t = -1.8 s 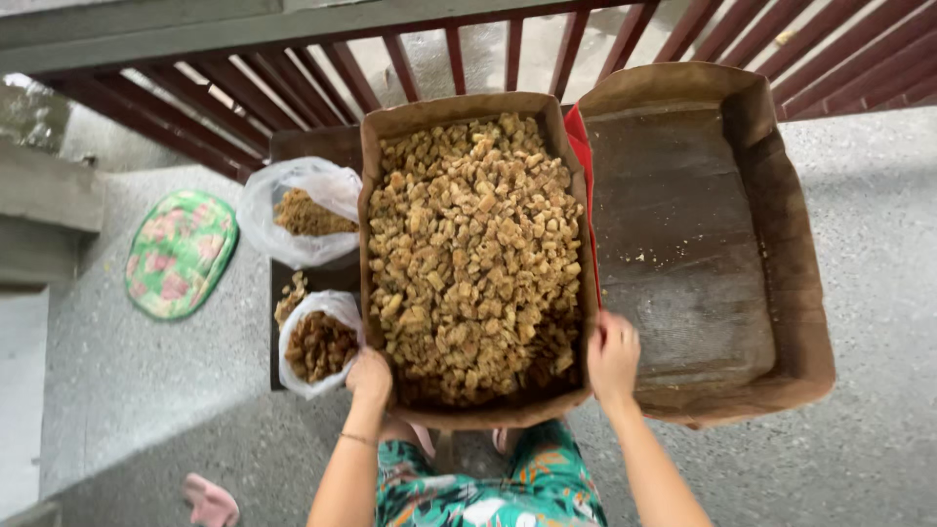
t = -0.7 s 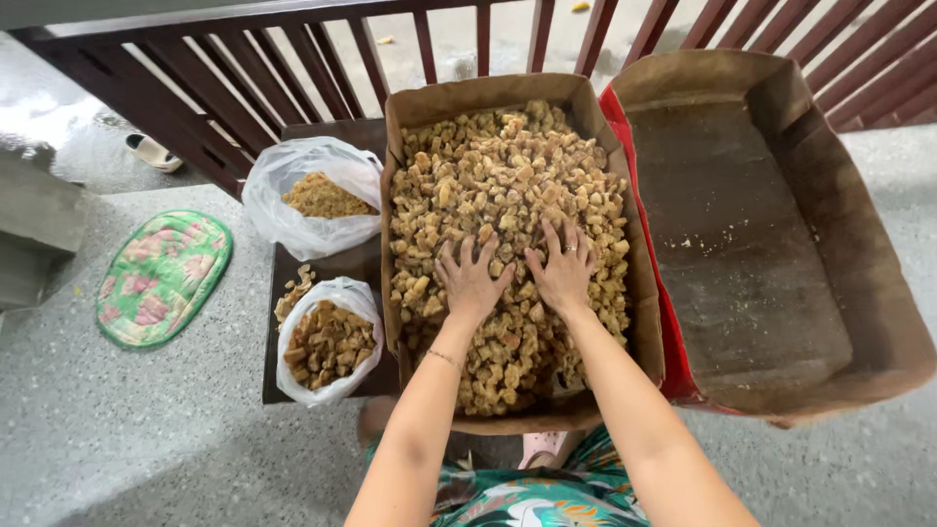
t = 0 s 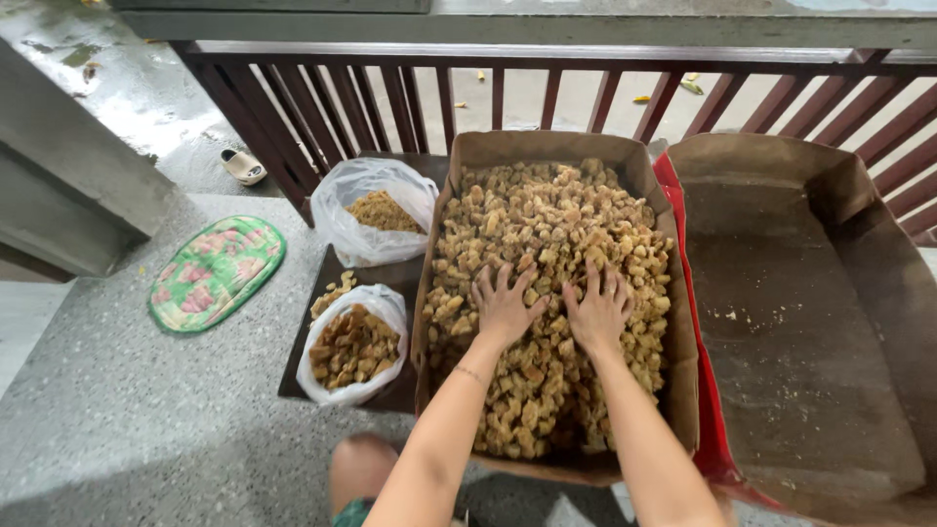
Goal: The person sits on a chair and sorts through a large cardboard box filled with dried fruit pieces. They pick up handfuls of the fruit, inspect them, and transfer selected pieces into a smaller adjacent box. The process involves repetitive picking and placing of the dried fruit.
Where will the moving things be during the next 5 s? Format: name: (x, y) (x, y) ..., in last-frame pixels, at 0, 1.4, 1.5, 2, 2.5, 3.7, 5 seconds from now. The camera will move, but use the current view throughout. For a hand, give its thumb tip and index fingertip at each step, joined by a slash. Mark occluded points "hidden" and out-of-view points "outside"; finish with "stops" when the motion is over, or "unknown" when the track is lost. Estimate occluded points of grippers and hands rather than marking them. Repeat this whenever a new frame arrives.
left hand: (545, 303)/(530, 270) (551, 295)/(534, 262) (552, 296)/(534, 263) (523, 406)/(505, 366) (505, 476)/(490, 428) (548, 301)/(550, 278) (613, 294)/(612, 283)
right hand: (565, 289)/(592, 263) (570, 281)/(598, 256) (570, 283)/(598, 258) (544, 395)/(575, 363) (528, 468)/(562, 434) (621, 340)/(625, 319) (594, 361)/(599, 338)

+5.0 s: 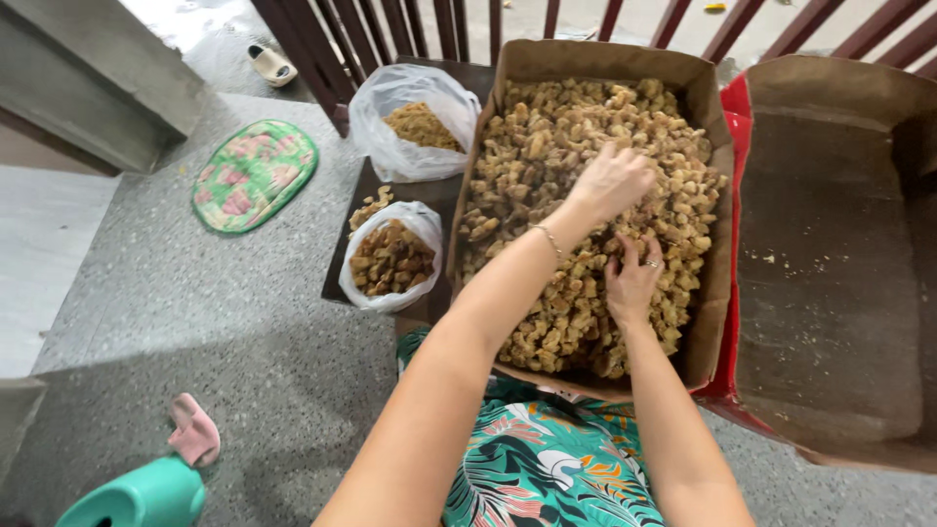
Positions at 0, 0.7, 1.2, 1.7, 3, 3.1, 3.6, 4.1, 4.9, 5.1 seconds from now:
handful of dried fruit pieces: hidden hidden hidden hidden hidden hidden hidden (641, 254) (615, 251) (604, 252)
left hand: (639, 183)/(640, 175) (591, 198)/(591, 187) (400, 224)/(399, 221) (459, 228)/(462, 214) (568, 221)/(583, 204) (561, 215)/(580, 196) (550, 217)/(558, 197) (550, 215)/(551, 202) (603, 236)/(610, 234) (595, 230)/(597, 234)
right hand: (614, 258)/(622, 235) (605, 262)/(616, 238) (609, 259)/(621, 237) (612, 259)/(626, 239) (613, 258)/(625, 238) (615, 259)/(626, 240) (619, 257)/(632, 243) (679, 230)/(648, 215) (647, 232)/(617, 221) (628, 230)/(606, 224)

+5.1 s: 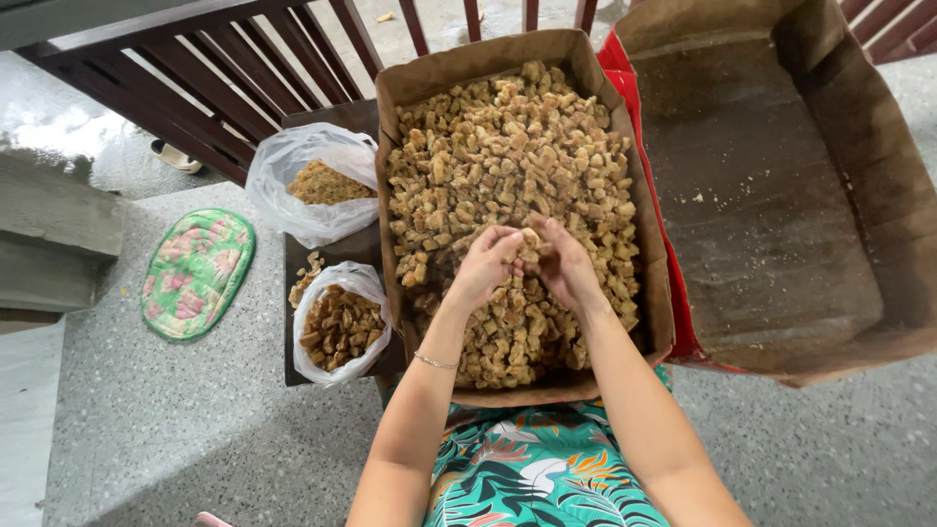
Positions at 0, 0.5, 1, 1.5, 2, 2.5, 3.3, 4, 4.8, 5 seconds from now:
handful of dried fruit pieces: (536, 252) (536, 248) (536, 244) (539, 250) (538, 272) (544, 268) (562, 259) (559, 260) (727, 247) (727, 247)
left hand: (518, 235)/(523, 236) (514, 240)/(508, 235) (515, 237)/(522, 226) (525, 238)/(519, 223) (517, 238)/(514, 227) (506, 235)/(512, 228) (528, 290)/(524, 262) (527, 249)/(547, 235) (506, 257)/(510, 244) (521, 254)/(521, 238)
right hand: (550, 224)/(529, 222) (529, 236)/(518, 237) (559, 224)/(540, 221) (555, 224)/(535, 217) (535, 240)/(520, 240) (558, 241)/(537, 233) (585, 238)/(561, 222) (588, 234)/(559, 227) (593, 233)/(586, 232) (543, 244)/(532, 240)

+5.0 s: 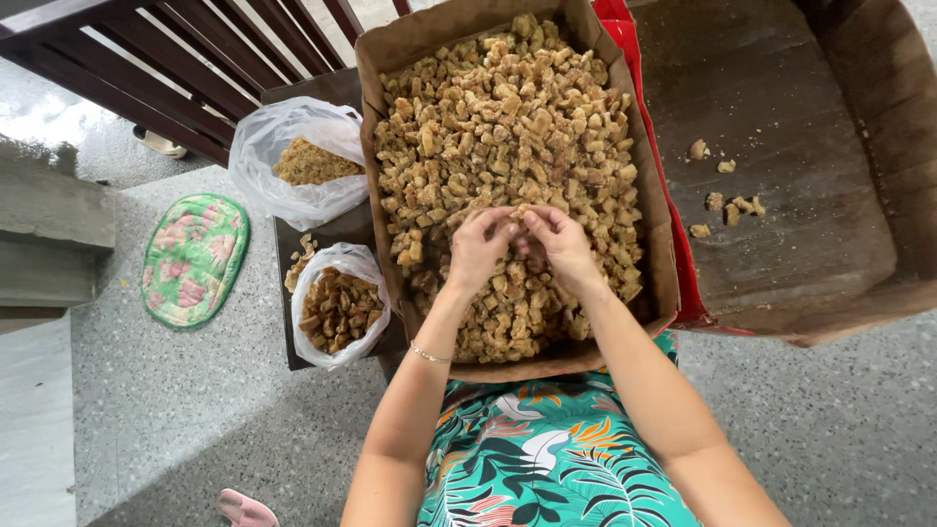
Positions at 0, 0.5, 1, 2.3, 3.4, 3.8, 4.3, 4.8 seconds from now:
handful of dried fruit pieces: (518, 215) (527, 221) (511, 234) (539, 249) (588, 235) (712, 224) stops
handful of dried fruit pieces: hidden hidden hidden hidden hidden hidden (500, 206) (506, 226)
left hand: (510, 226)/(509, 208) (503, 224)/(516, 212) (488, 213)/(511, 219) (535, 246)/(528, 234) (518, 236)/(521, 211) (472, 219)/(460, 200) (474, 218)/(487, 209) (499, 231)/(497, 214)
right hand: (532, 213)/(521, 210) (546, 212)/(530, 211) (536, 227)/(524, 220) (575, 208)/(527, 212) (598, 207)/(586, 214) (717, 169)/(761, 146) (534, 208)/(520, 204) (523, 227)/(516, 219)

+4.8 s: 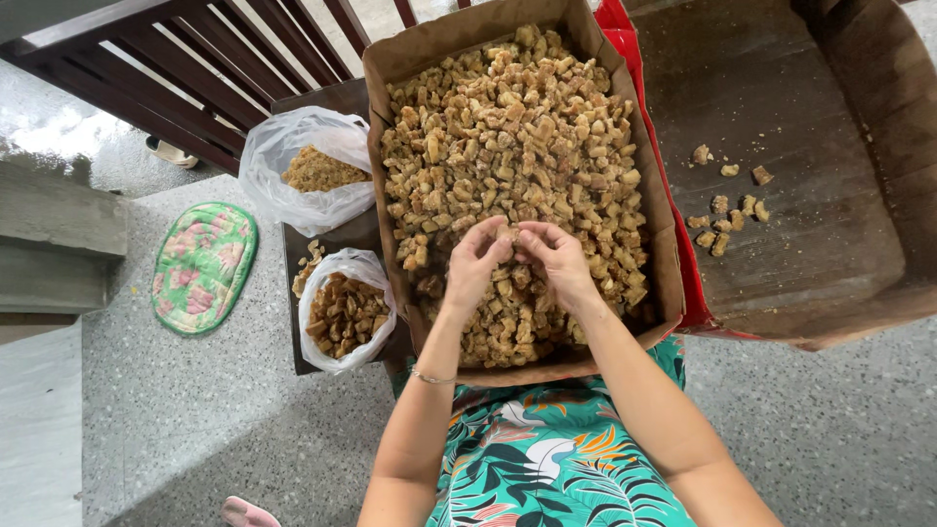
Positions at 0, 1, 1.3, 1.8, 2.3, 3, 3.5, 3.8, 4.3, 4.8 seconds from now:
handful of dried fruit pieces: (511, 233) (523, 231) (527, 233) (547, 258) (537, 259) (539, 264) (723, 185) (737, 198) stops
handful of dried fruit pieces: hidden hidden hidden hidden hidden hidden hidden hidden (508, 221) (563, 225)
left hand: (504, 238)/(502, 221) (491, 228)/(499, 219) (528, 235)/(517, 216) (495, 227)/(518, 221) (520, 248)/(519, 230) (523, 250)/(528, 231) (400, 248)/(391, 228) (427, 262)/(408, 231) (492, 234)/(501, 210) (510, 233)/(517, 218)
right hand: (527, 234)/(521, 226) (537, 229)/(527, 229) (536, 232)/(526, 241) (561, 237)/(549, 239) (531, 239)/(519, 239) (550, 227)/(531, 233) (722, 160)/(737, 155) (666, 173)/(697, 150) (553, 221)/(542, 213) (575, 221)/(566, 215)

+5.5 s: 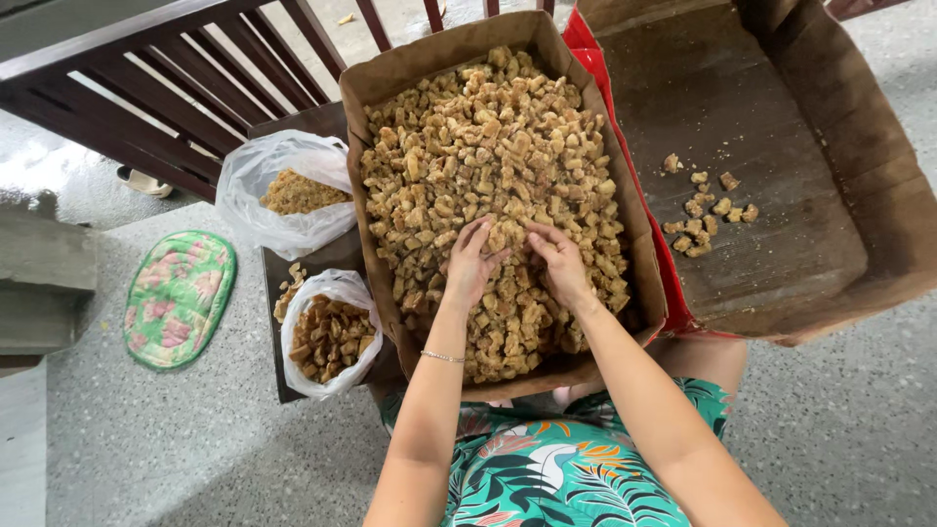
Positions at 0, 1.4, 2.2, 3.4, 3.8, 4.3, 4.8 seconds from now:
handful of dried fruit pieces: (512, 237) (535, 234) (528, 233) (498, 243) (518, 245) (505, 237) (509, 242)
left hand: (483, 226)/(488, 216) (529, 244)/(524, 222) (513, 236)/(524, 236) (486, 223)/(501, 220) (505, 230)/(507, 225) (480, 215)/(519, 224) (488, 223)/(522, 229)
right hand: (532, 236)/(526, 223) (554, 227)/(552, 229) (539, 235)/(525, 222) (558, 226)/(545, 233) (521, 253)/(514, 242) (554, 221)/(543, 226) (542, 221)/(524, 227)

